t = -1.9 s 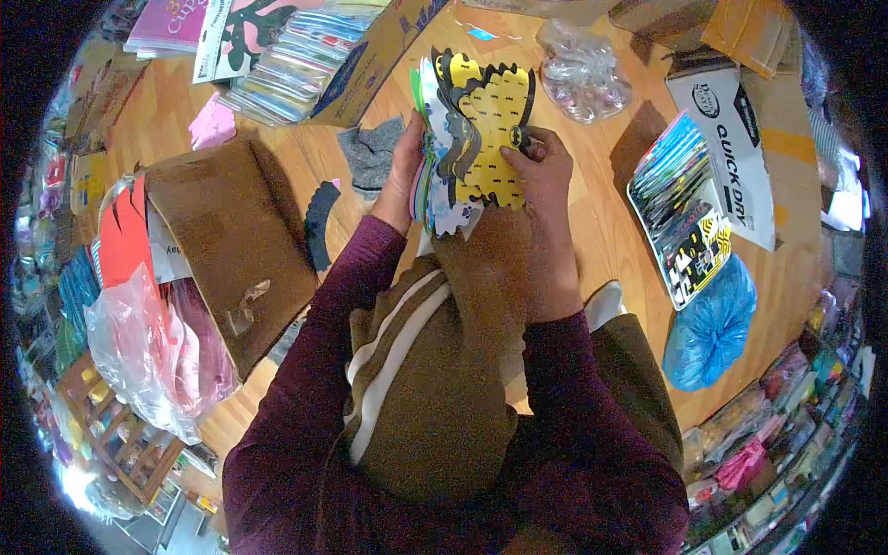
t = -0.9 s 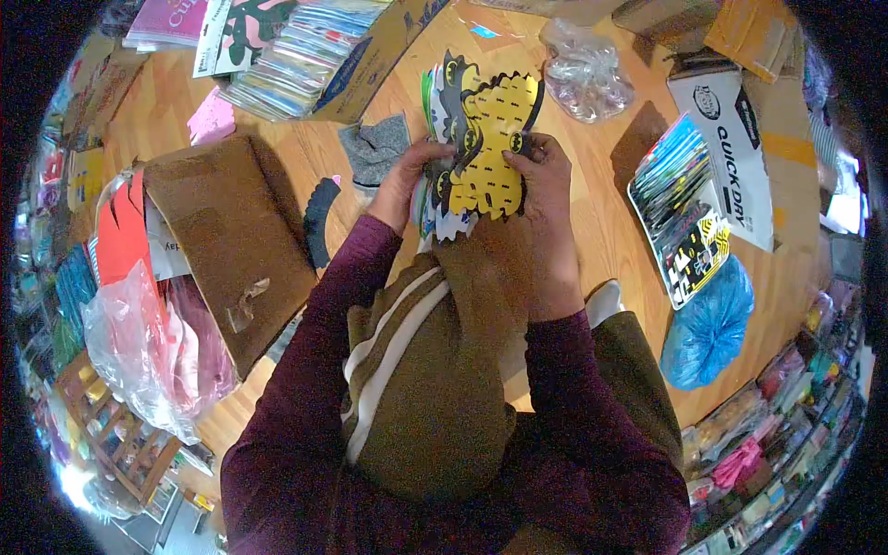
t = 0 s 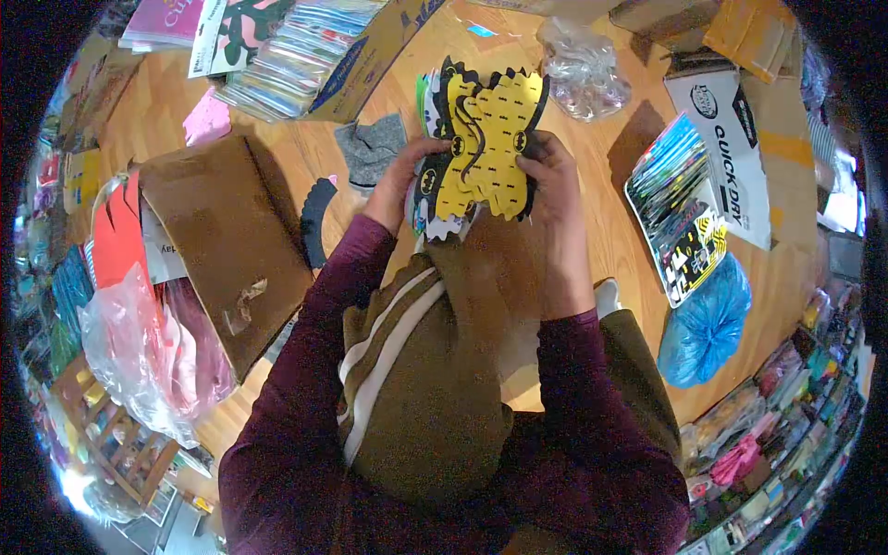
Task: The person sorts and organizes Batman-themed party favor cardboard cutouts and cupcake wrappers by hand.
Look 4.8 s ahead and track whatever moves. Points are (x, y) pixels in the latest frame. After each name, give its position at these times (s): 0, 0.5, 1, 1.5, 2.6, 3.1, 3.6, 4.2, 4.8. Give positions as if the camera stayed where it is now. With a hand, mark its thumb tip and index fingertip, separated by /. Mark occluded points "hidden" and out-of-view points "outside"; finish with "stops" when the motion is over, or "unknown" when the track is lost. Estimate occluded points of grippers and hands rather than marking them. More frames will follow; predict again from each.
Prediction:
stack of colorful cupcake wrappers: (430, 160) (434, 155) (436, 150) (463, 155) (467, 168) (460, 170) (453, 168) (471, 173) (468, 171)
bunch of yellow and black Batman cutouts: (491, 144) (472, 147) (468, 148) (497, 140) (498, 156) (503, 165) (517, 165) (530, 170) (527, 165)
left hand: (426, 152)/(448, 146) (435, 149)/(451, 139) (432, 126)/(464, 133) (471, 129)/(488, 128) (492, 176)/(494, 151) (477, 175)/(482, 164) (458, 167)/(465, 164) (496, 183)/(491, 137) (484, 165)/(490, 165)
right hand: (519, 159)/(522, 133) (559, 144)/(532, 135) (510, 113)/(515, 89) (479, 168)/(511, 135) (488, 159)/(510, 145) (501, 163)/(510, 146) (519, 160)/(514, 144) (544, 171)/(522, 159) (540, 163)/(526, 152)

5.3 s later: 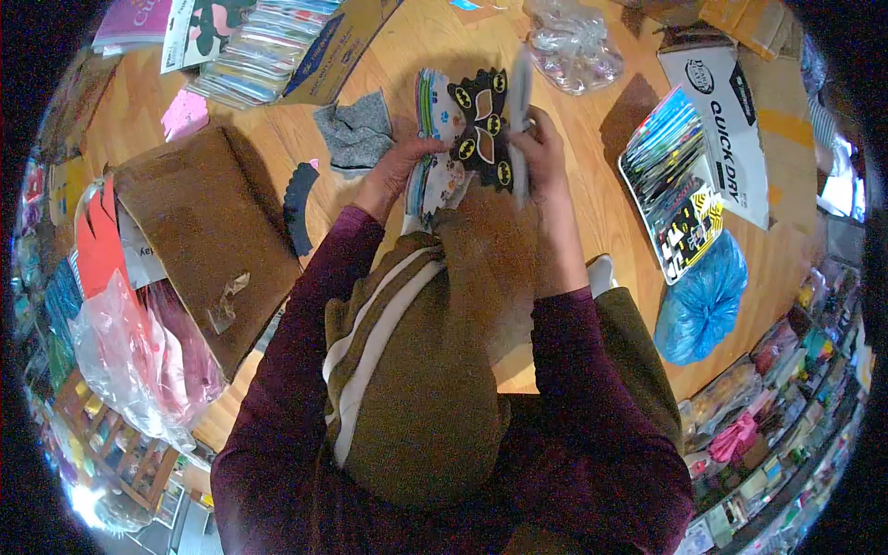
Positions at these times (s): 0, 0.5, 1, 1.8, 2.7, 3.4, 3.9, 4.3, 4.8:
stack of colorful cupcake wrappers: (436, 150) (438, 150) (429, 144) (443, 133) (441, 146) (432, 141) (410, 128) (370, 108) (378, 97)
bunch of yellow and black Batman cutouts: (516, 128) (521, 131) (550, 132) (497, 121) (530, 145) (533, 130) (526, 145) (494, 135) (518, 140)
left hand: (445, 143)/(452, 137) (451, 147)/(459, 145) (436, 123)/(447, 121) (474, 152)/(455, 95) (459, 153)/(447, 110) (411, 108)/(454, 106) (371, 90)/(423, 85) (301, 78)/(387, 51) (333, 67)/(399, 54)
right hand: (509, 133)/(516, 108) (515, 144)/(515, 109) (544, 129)/(538, 124) (498, 107)/(483, 111) (532, 155)/(530, 123) (530, 136)/(530, 107) (513, 154)/(536, 136) (477, 175)/(511, 142) (401, 125)/(442, 82)

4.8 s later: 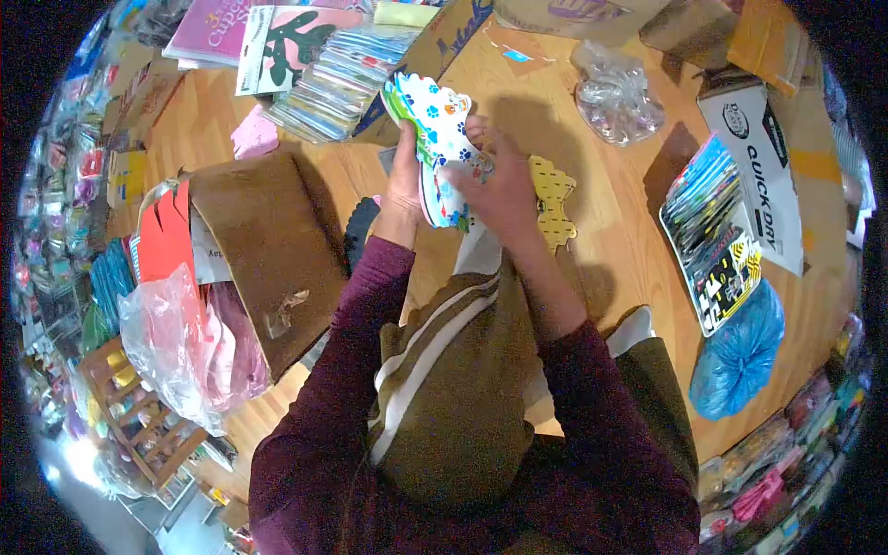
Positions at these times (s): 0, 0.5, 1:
stack of colorful cupcake wrappers: (438, 147) (435, 164) (455, 167)
left hand: (399, 117)/(458, 108) (403, 126)/(443, 122) (449, 151)/(463, 148)
right hand: (458, 175)/(495, 136) (475, 179)/(485, 142) (461, 193)/(482, 163)

